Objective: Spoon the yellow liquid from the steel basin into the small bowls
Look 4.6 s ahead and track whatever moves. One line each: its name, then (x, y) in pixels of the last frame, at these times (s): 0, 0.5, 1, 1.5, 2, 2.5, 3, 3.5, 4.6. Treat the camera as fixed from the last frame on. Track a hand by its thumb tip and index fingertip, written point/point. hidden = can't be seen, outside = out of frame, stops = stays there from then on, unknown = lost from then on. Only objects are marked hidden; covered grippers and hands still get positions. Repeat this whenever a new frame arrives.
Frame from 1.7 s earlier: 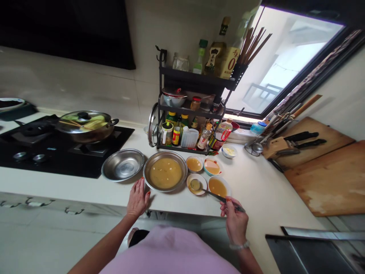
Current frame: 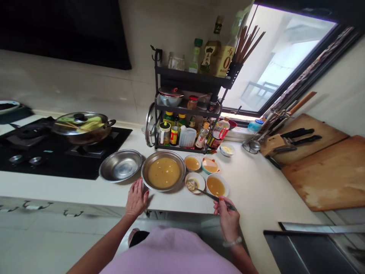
steel ladle spoon: (209, 195) (212, 190) (198, 178) (207, 185) (209, 196) (213, 190) (195, 179) (208, 190) (205, 180)
left hand: (146, 191)/(142, 178) (146, 191)/(142, 178) (147, 191)/(142, 178) (147, 191)/(142, 178) (146, 191)/(142, 178) (147, 191)/(143, 178) (146, 191)/(142, 178) (146, 191)/(142, 178) (152, 198)/(153, 188)
right hand: (220, 198)/(219, 197) (225, 194)/(224, 193) (208, 182)/(206, 179) (214, 198)/(211, 192) (218, 202)/(215, 198) (225, 194)/(225, 193) (204, 184)/(201, 181) (214, 201)/(211, 195) (216, 184)/(214, 182)

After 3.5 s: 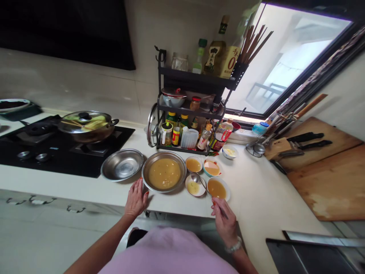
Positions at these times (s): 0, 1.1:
steel ladle spoon: (208, 193) (205, 183)
left hand: (146, 192)/(143, 178) (151, 199)/(152, 189)
right hand: (215, 205)/(211, 199) (216, 188)/(215, 186)

